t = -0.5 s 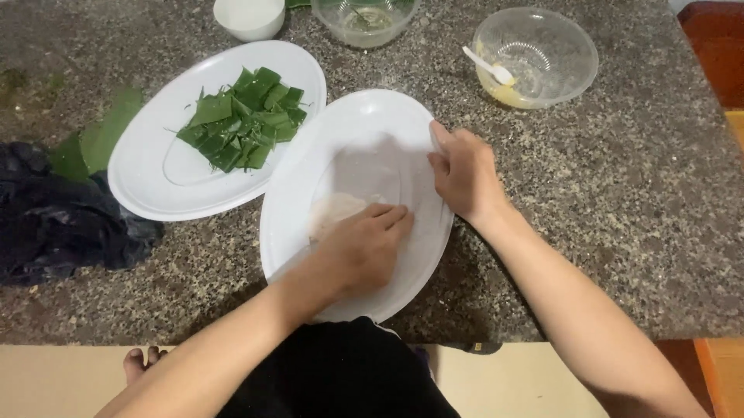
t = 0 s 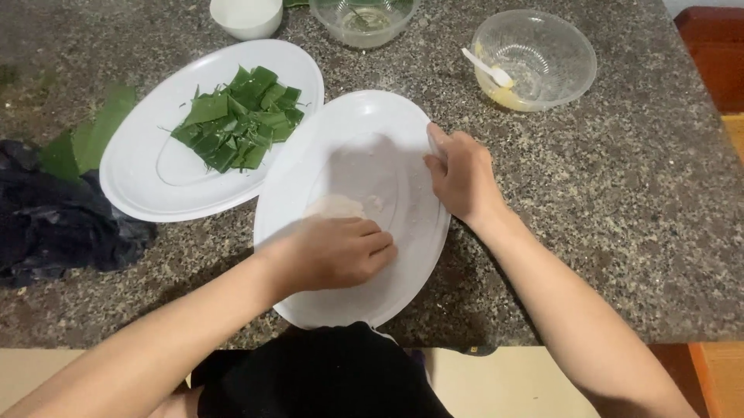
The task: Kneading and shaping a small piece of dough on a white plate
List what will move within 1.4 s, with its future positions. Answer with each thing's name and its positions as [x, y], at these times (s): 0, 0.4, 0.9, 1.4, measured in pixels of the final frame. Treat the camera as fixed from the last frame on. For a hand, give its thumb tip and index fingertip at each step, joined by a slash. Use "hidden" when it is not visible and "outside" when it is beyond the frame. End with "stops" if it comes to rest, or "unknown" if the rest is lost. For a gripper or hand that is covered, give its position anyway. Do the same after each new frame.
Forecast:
left hand: [360, 252]/[378, 252] [346, 249]/[351, 224] [360, 270]/[353, 215] [381, 244]/[328, 186]

